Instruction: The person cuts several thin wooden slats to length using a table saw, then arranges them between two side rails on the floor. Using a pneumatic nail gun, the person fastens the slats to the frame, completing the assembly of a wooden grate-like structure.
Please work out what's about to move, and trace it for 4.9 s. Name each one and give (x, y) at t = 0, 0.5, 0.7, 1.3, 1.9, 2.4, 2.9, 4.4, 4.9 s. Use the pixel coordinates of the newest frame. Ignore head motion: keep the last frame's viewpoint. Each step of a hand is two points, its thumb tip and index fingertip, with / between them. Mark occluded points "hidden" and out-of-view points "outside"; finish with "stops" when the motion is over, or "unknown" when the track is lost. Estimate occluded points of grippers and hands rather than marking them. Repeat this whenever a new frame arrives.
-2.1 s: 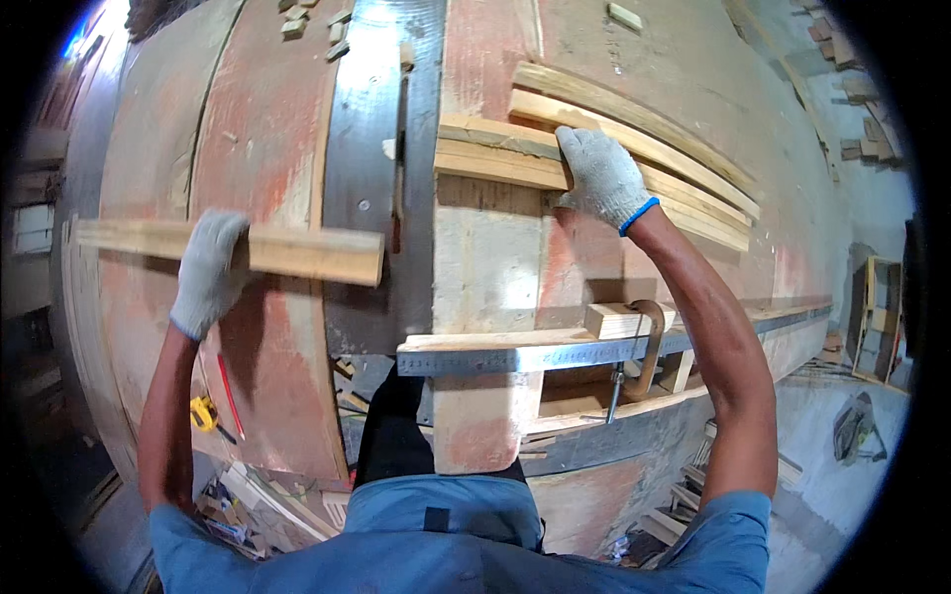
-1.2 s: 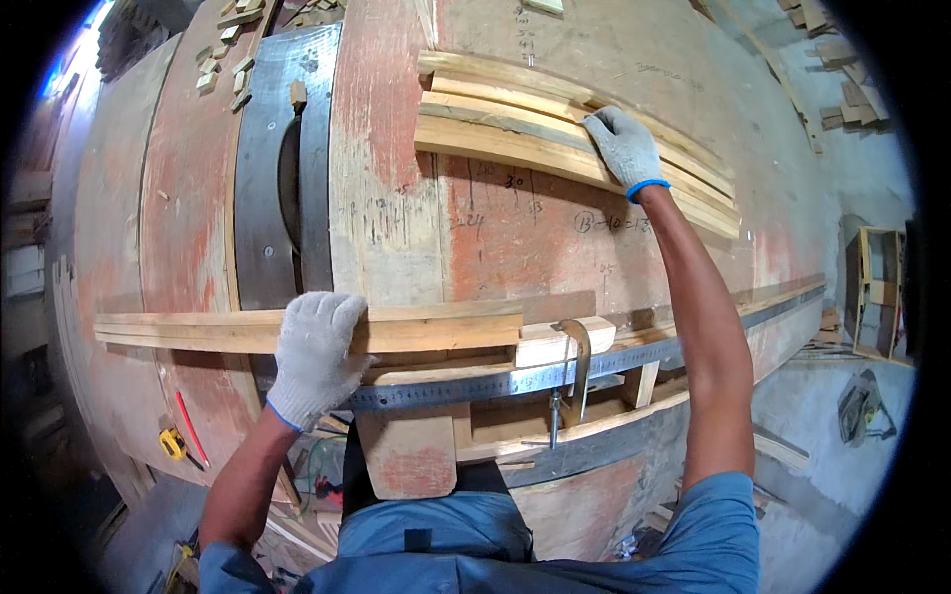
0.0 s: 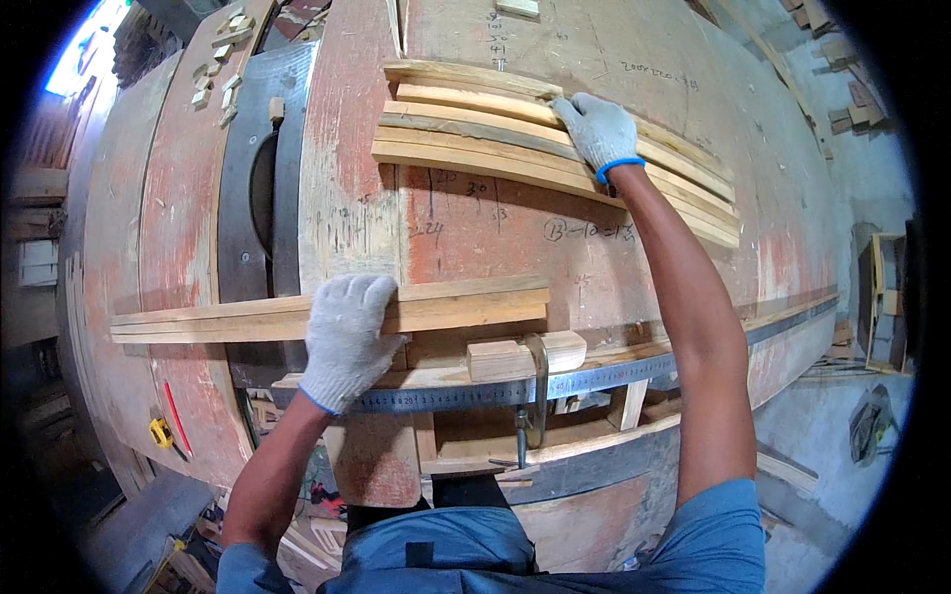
bundle of long wooden slats: (330, 315) (327, 316) (325, 315) (320, 315) (315, 314) (263, 330) (212, 412) (247, 436) (213, 412)
single wooden slat: (572, 98) (566, 101) (566, 101) (566, 101) (559, 85) (619, 182) (547, 459) (411, 503) (287, 459)
left hand: (391, 338)/(389, 283) (397, 340)/(392, 289) (400, 339)/(394, 290) (401, 338)/(395, 286) (402, 326)/(399, 281) (350, 333)/(351, 301) (220, 423)/(208, 393) (273, 449)/(284, 428) (290, 455)/(288, 438)
right hand: (554, 104)/(571, 117) (552, 134)/(574, 149) (557, 124)/(577, 142) (550, 129)/(578, 156) (632, 85)/(631, 104) (702, 222)/(708, 261) (544, 487)/(536, 500) (411, 519)/(399, 523) (306, 466)/(316, 465)

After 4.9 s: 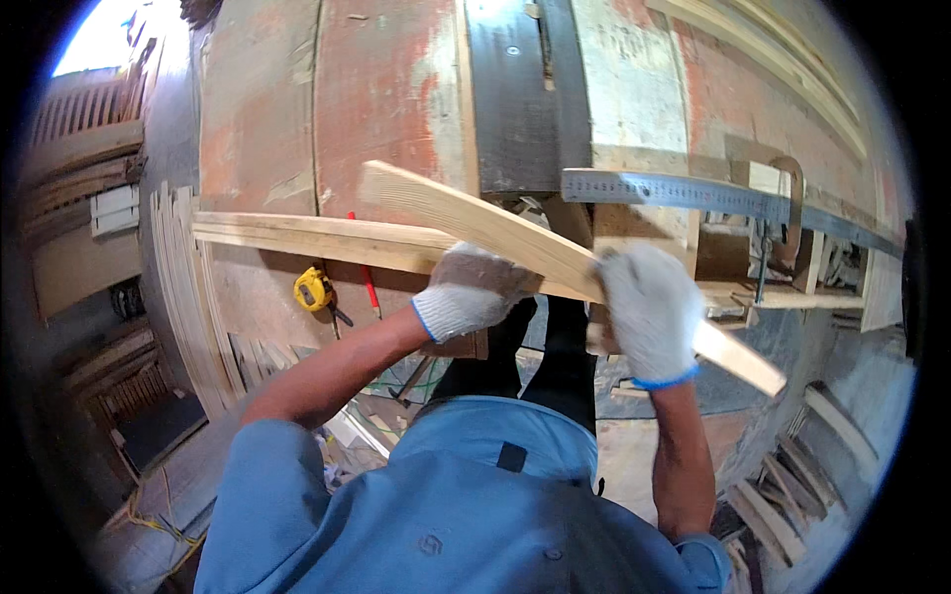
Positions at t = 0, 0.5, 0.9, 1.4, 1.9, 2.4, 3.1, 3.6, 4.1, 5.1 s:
bundle of long wooden slats: (409, 249) (405, 248) (419, 249) (416, 188) (421, 261) (450, 270) (469, 275) (484, 280) stops
single wooden slat: (572, 267) (492, 211) (468, 185) (518, 181) (525, 217) (524, 236) (497, 241) (522, 250) (529, 255) (529, 255)
left hand: (517, 297)/(513, 278) (533, 289)/(538, 253) (541, 301)/(551, 263) (545, 275)/(564, 260) (525, 320)/(533, 303) (522, 304)/(536, 269) (518, 317)/(548, 274) (512, 305)/(550, 274) (508, 298)/(541, 270) (505, 302)/(539, 271)
right hand: (602, 273)/(610, 273) (447, 184)/(467, 185) (484, 171)/(479, 159) (555, 173)/(561, 175) (516, 200)/(536, 209) (457, 212)/(468, 209) (384, 234)/(391, 227) (677, 281)/(692, 262) (669, 314)/(663, 292) (669, 311)/(663, 293)

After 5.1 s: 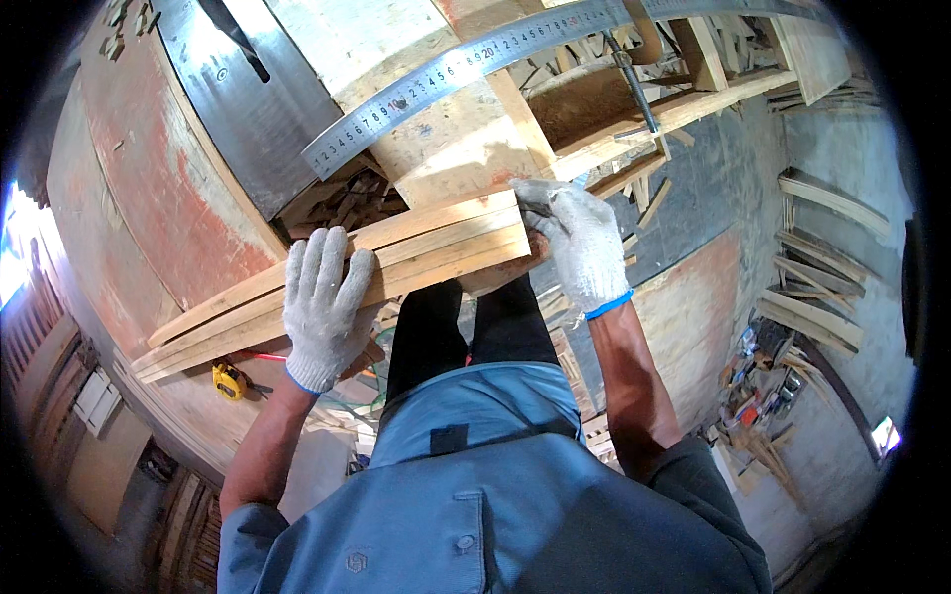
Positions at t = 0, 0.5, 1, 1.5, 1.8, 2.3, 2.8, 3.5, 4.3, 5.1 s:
bundle of long wooden slats: (330, 297) (324, 293) (324, 298) (308, 300) (295, 297) (357, 134) outside outside (368, 27) (370, 12)
single wooden slat: (334, 252) (322, 255) (323, 262) (307, 266) (296, 267) (354, 86) outside outside outside outside
left hand: (366, 297)/(363, 255) (371, 290)/(364, 246) (360, 288)/(359, 241) (382, 304)/(342, 239) (308, 318)/(273, 259) (348, 206)/(290, 99) (428, 19)/outside (438, 28)/outside outside outside
right hand: (537, 204)/(519, 188) (484, 250)/(486, 203) (388, 293)/(392, 203) (398, 250)/(398, 212) (406, 277)/(397, 202) (509, 99)/outside outside outside outside outside

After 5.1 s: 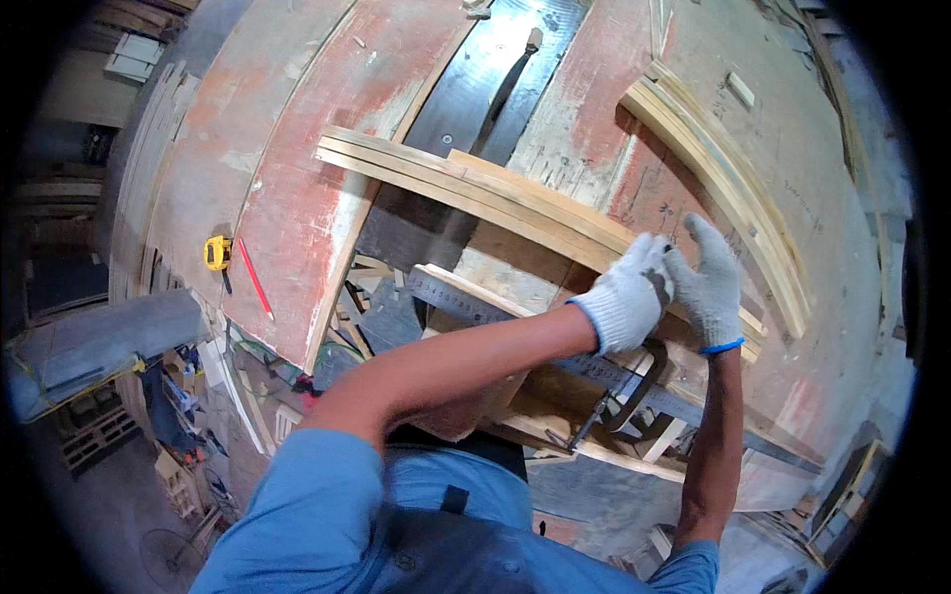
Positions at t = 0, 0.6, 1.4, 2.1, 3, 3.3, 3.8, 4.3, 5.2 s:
bundle of long wooden slats: (547, 226) (541, 222) (555, 205) (552, 200) (555, 189) (558, 185) (563, 181) (567, 174) (627, 178)
single wooden slat: (612, 230) (606, 226) (622, 216) (621, 210) (623, 202) (627, 197) (629, 192) (631, 188) (638, 166)
left hand: (646, 312)/(651, 285) (363, 181)/(380, 121) (401, 150)/(420, 113) (395, 151)/(418, 109) (406, 142)/(425, 102) (404, 129)/(429, 94) (415, 122)/(434, 87) (419, 115)/(441, 79) (267, 190)/(250, 174)
right hand: (662, 252)/(687, 218) (555, 263)/(588, 199) (597, 245)/(615, 206) (595, 244)/(613, 202) (599, 233)/(617, 190) (602, 229)/(620, 184) (602, 225)/(621, 180) (605, 219)/(626, 175) (627, 204)/(642, 149)

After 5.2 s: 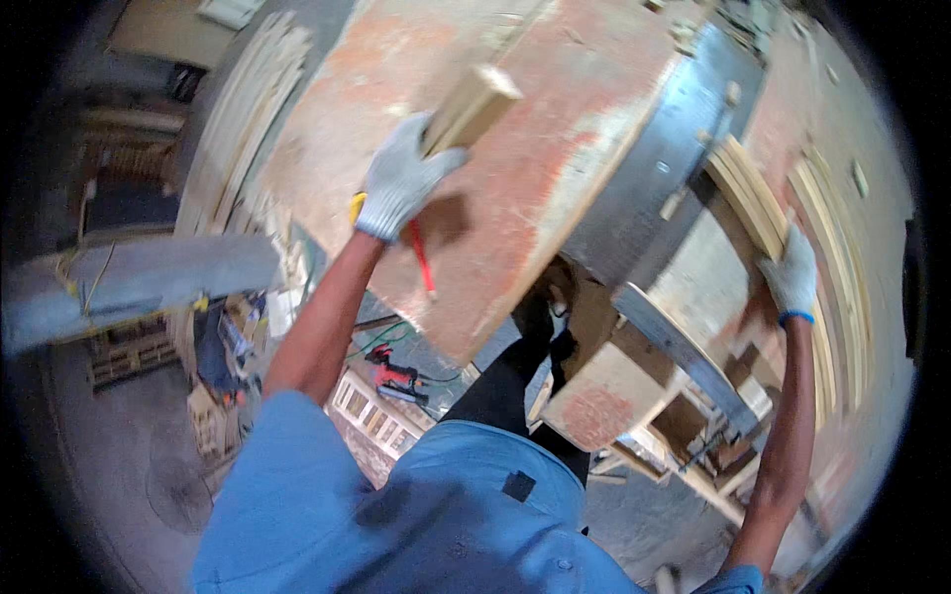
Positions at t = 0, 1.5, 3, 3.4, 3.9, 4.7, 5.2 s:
bundle of long wooden slats: (773, 235) (820, 301) (821, 333) (822, 334) (818, 338) (835, 352) hidden
single wooden slat: (783, 226) (833, 292) hidden hidden hidden hidden hidden
stack of cut wooden slats: (840, 275) (840, 275) (837, 297) (836, 307) (832, 315) (847, 328) (808, 387)
left hand: (458, 158)/(431, 135) (790, 348)/(797, 325) (840, 223)/(833, 200) (842, 220)/(819, 193) (841, 238)/(814, 201) (857, 260)/(837, 230) (816, 349)/(796, 316)
right hand: (768, 257)/(789, 212) (813, 303)/(825, 310) (814, 336)/(799, 321) (813, 337)/(801, 324) (814, 343)/(795, 326) (822, 364)/(818, 354) (798, 437)/(795, 422)

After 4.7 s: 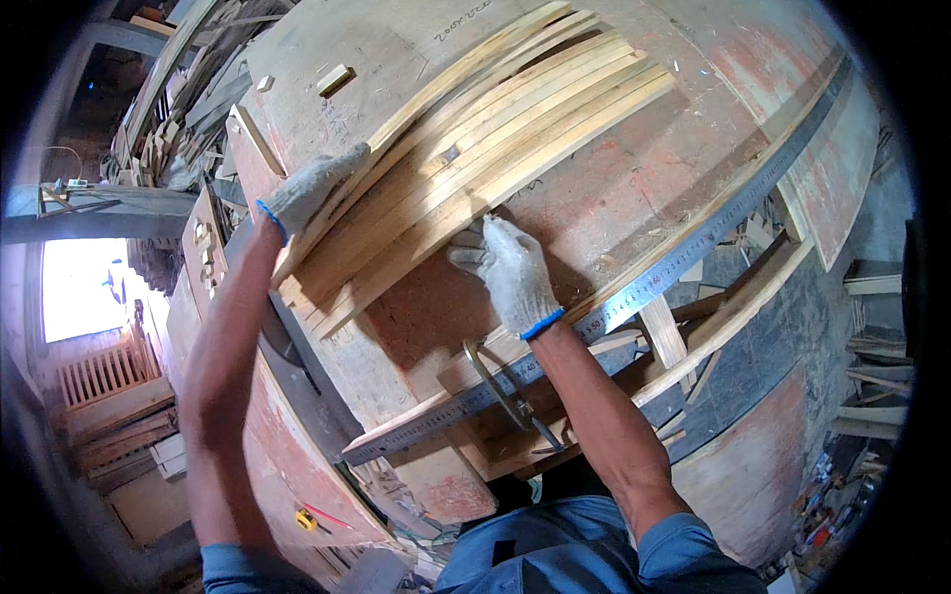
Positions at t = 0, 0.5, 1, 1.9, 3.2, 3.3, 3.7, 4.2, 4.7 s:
stack of cut wooden slats: (458, 156) (528, 239) (520, 233) (530, 235) (631, 502) (642, 501) (636, 509) (623, 514) (616, 504)
left hand: (363, 157)/(362, 164) (449, 253)/(441, 248) (440, 239)/(451, 242) (398, 240)/(420, 235) (524, 489)/(532, 457) (543, 493)/(550, 464) (572, 495)/(577, 474) (584, 503)/(589, 486) (610, 500)/(611, 492)
right hand: (493, 217)/(476, 228) (583, 281)/(579, 264) (559, 236)/(539, 229) (559, 225)/(519, 217) (589, 561)/(614, 533) (600, 554)/(621, 528) (611, 543)/(624, 524) (613, 532)/(618, 519) (619, 511)/(619, 504)

